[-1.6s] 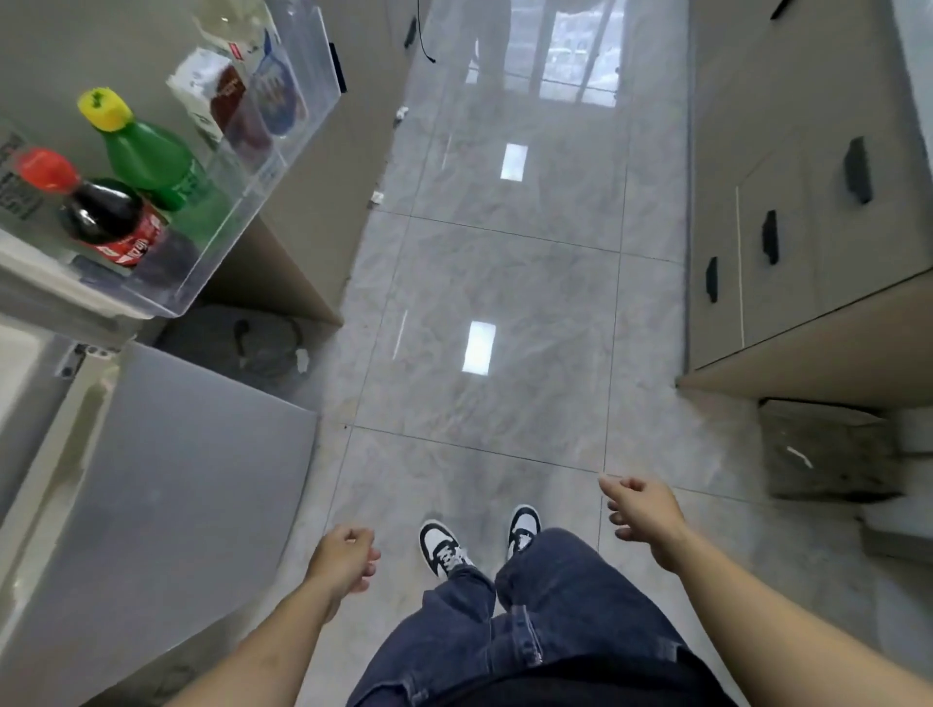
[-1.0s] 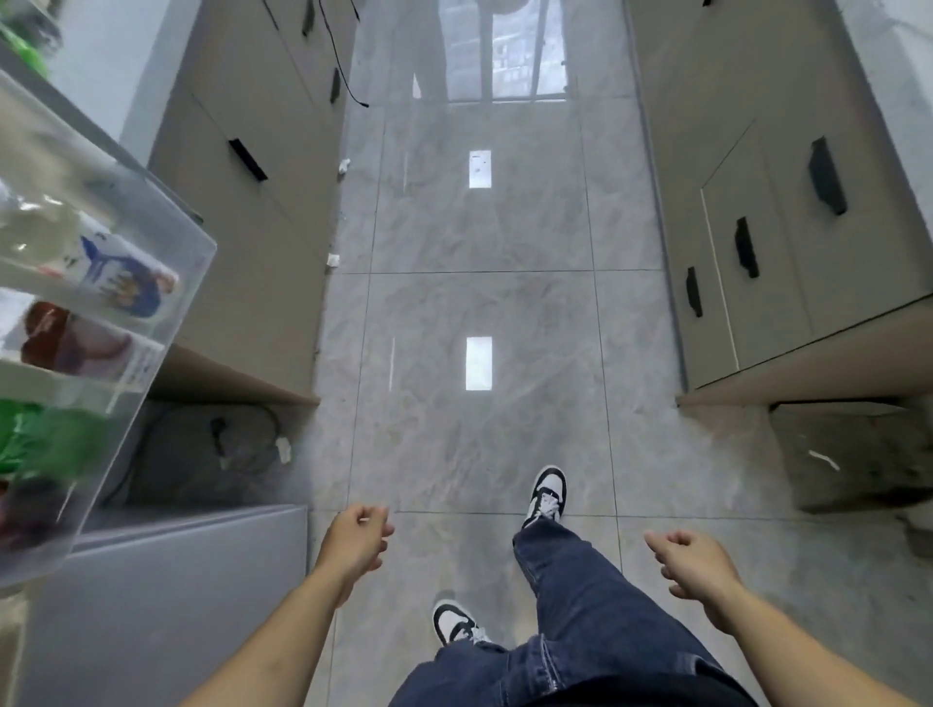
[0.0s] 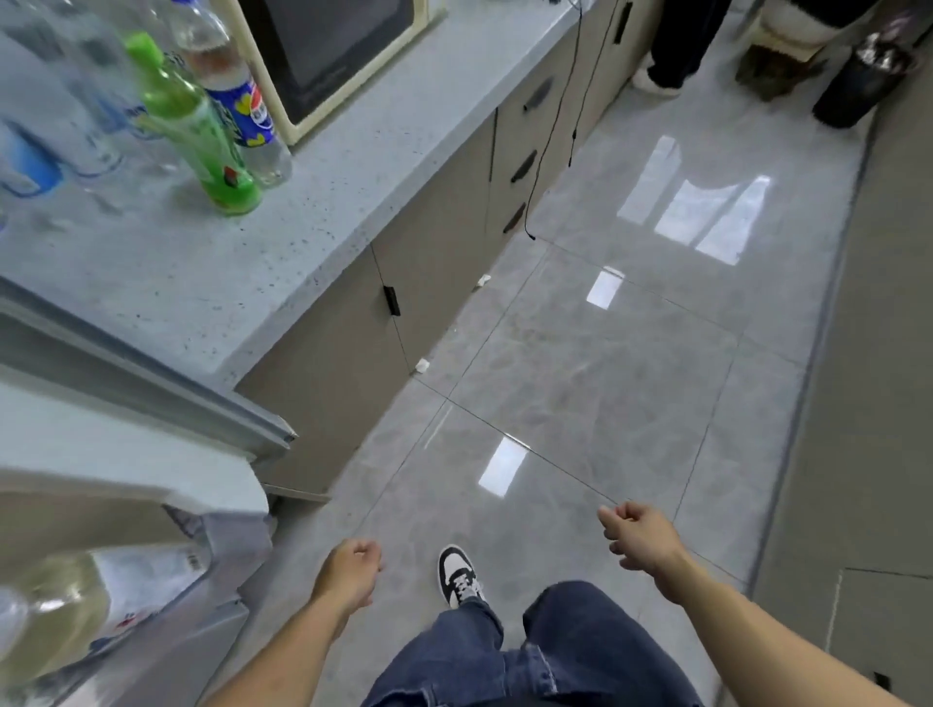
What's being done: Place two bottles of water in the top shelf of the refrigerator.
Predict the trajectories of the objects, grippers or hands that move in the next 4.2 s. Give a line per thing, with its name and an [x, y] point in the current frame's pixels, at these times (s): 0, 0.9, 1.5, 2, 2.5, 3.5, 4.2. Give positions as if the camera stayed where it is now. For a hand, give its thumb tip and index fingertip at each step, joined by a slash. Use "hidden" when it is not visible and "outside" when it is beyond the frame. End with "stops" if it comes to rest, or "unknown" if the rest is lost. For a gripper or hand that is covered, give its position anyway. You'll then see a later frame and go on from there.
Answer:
clear water bottle with white cap: hidden outside outside outside [30, 234] [114, 295] [318, 374]
clear water bottle with white cap: hidden [52, 114] [52, 114] [44, 112] [63, 137] [168, 207] [331, 267]
left hand: [370, 550]/[380, 560] [326, 328]/[329, 330] outside outside outside [149, 234]/[64, 237] [343, 300]/[310, 317]
right hand: [601, 511]/[611, 531] [395, 254]/[417, 253] outside outside outside [167, 229]/[147, 193] [359, 263]/[331, 247]

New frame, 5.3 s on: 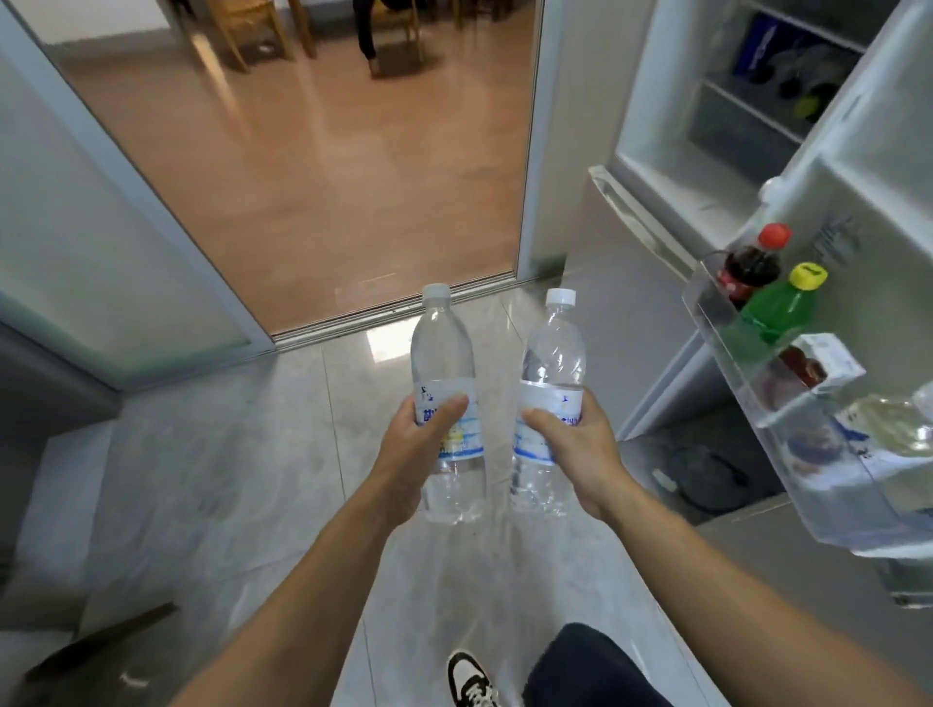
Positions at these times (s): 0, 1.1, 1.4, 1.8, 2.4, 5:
clear water bottle with white cap: [446, 408] [577, 122] [640, 38] outside outside outside
clear water bottle with white cap: [548, 405] [641, 147] [696, 77] outside outside outside
left hand: [464, 398]/[459, 395] [588, 120]/[585, 121] [648, 31]/[650, 39] outside outside outside
right hand: [523, 413]/[539, 390] [616, 143]/[641, 136] [667, 76]/[697, 69] outside outside outside

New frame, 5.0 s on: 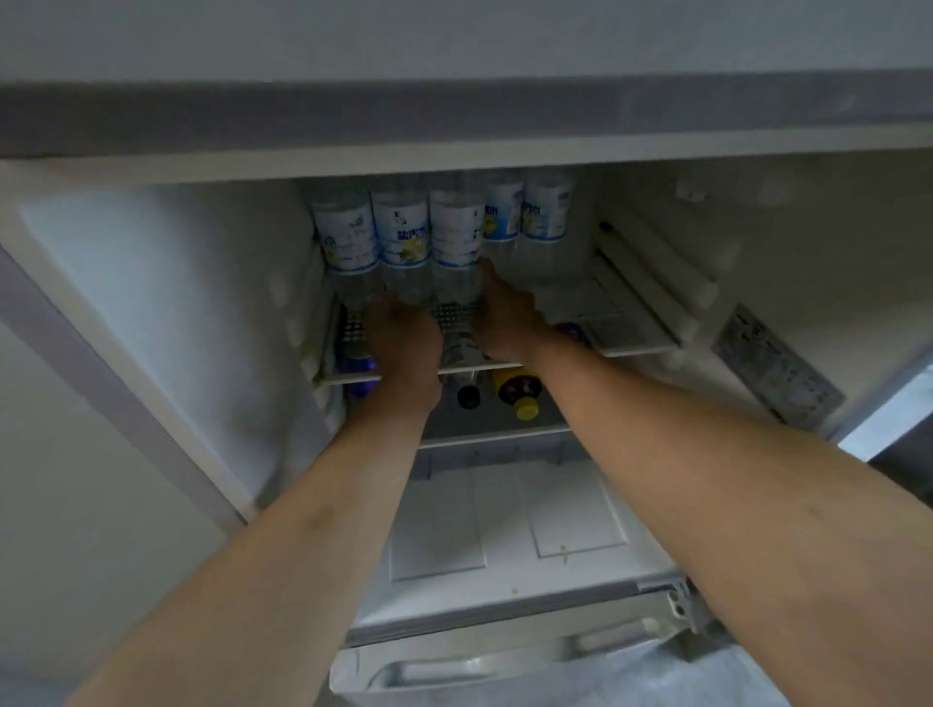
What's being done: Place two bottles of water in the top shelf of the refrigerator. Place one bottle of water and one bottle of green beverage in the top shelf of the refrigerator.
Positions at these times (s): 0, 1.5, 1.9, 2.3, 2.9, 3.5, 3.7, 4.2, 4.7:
left hand: [403, 299]/[402, 292] outside outside outside outside outside outside outside outside
right hand: [451, 310]/[478, 250] outside outside outside outside outside outside outside outside

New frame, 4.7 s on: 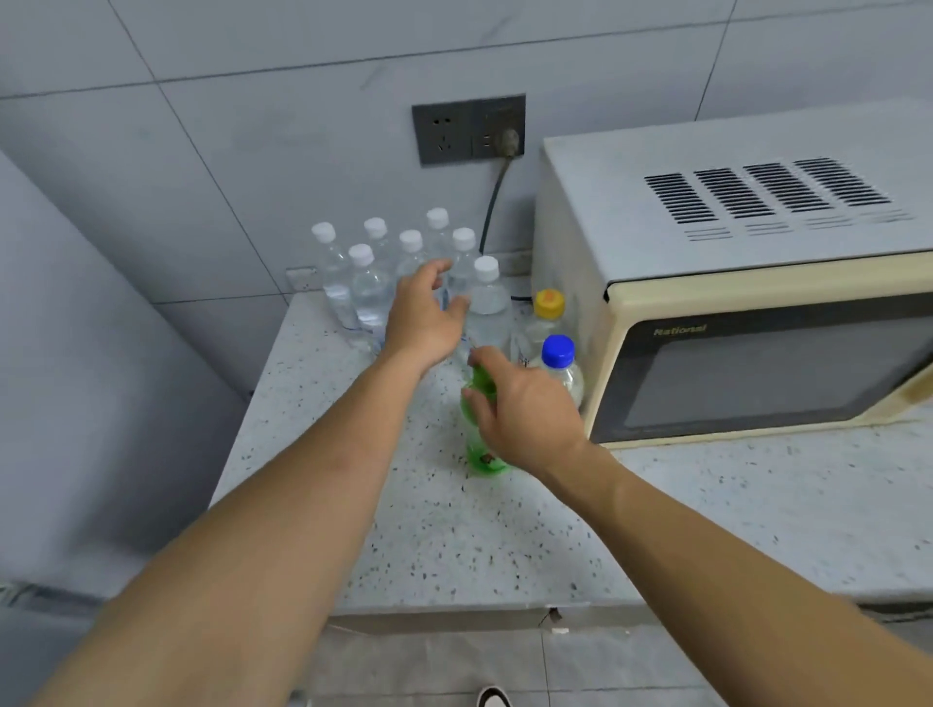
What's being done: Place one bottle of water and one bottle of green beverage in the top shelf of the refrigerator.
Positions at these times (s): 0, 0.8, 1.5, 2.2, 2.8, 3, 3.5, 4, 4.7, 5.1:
clear water bottle with white cap: [487, 316] [442, 385] [387, 443] [381, 574] outside outside outside outside outside outside
green beverage bottle: [484, 423] [491, 434] [490, 456] [502, 530] outside outside outside outside outside outside
left hand: [464, 290]/[451, 259] [434, 371]/[432, 352] [421, 477]/[372, 433] [425, 637]/[383, 597] outside outside unknown
right hand: [465, 383]/[474, 360] [477, 412]/[487, 394] [455, 489]/[485, 413] [476, 571]/[497, 524] outside outside unknown

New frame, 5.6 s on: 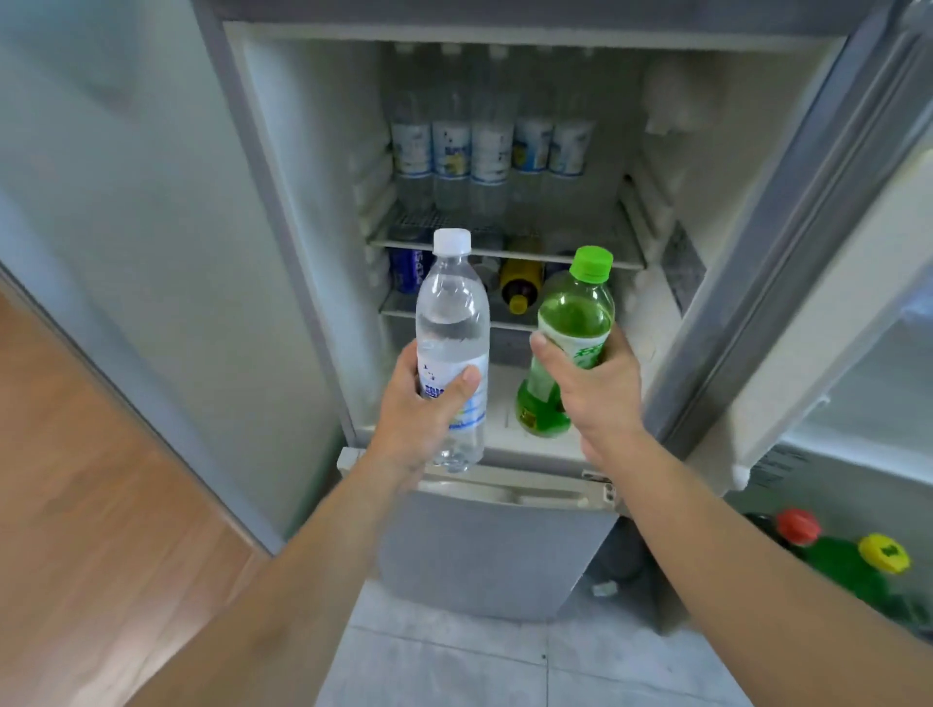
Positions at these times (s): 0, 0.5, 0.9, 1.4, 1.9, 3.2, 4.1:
clear water bottle with white cap: [452, 350] [475, 177] [503, 165] [519, 162] [524, 162] [528, 152] hidden
green beverage bottle: [566, 343] [598, 153] [592, 155] [598, 154] [610, 145] [598, 146] hidden
left hand: [477, 370]/[454, 344] [496, 189]/[469, 176] [522, 168]/[499, 146] [537, 176]/[510, 141] [535, 196]/[512, 169] [484, 182]/[496, 184] [638, 494]/[601, 526]
right hand: [532, 337]/[561, 322] [576, 135]/[615, 136] [567, 150]/[603, 144] [577, 185]/[614, 175] [600, 186]/[616, 186] [535, 177]/[546, 169] [755, 578]/[735, 639]

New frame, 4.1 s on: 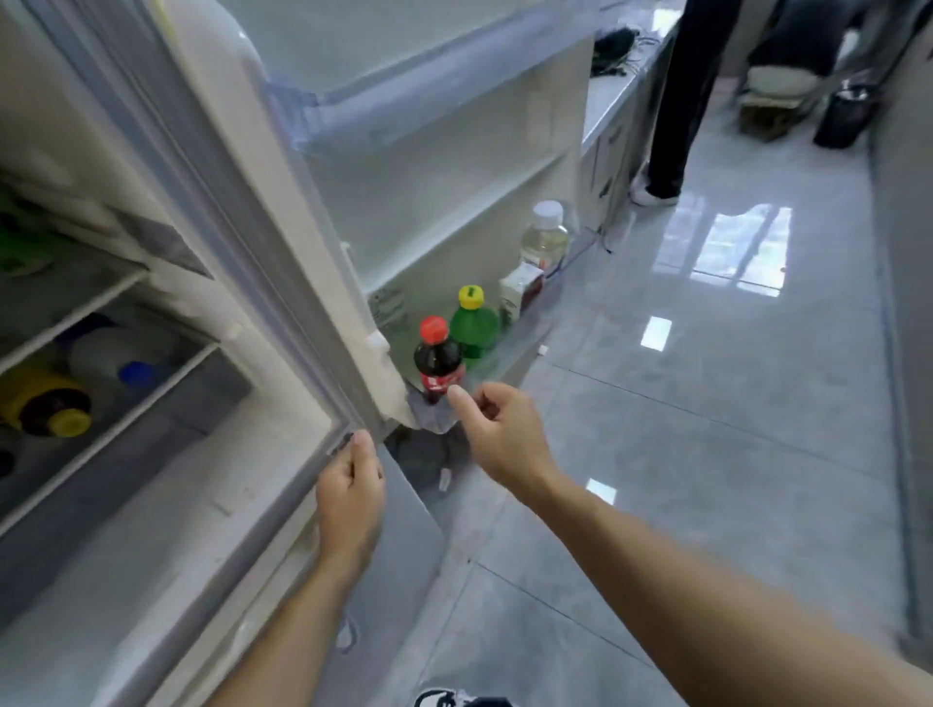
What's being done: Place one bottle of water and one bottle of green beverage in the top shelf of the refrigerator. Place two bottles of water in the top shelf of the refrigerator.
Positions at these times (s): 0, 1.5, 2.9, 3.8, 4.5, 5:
clear water bottle with white cap: hidden hidden [386, 140] [386, 140] [424, 145] [439, 169]
clear water bottle with white cap: hidden hidden [391, 128] [391, 128] [431, 131] [460, 140]
left hand: [359, 430]/[368, 481] [653, 417]/[653, 424] [622, 279]/[628, 279] [379, 95]/[352, 81] [415, 105]/[415, 99] [456, 129]/[429, 139]
right hand: [455, 387]/[485, 429] outside [641, 195]/[643, 200] [382, 81]/[357, 72] [424, 96]/[418, 95] [460, 117]/[445, 107]

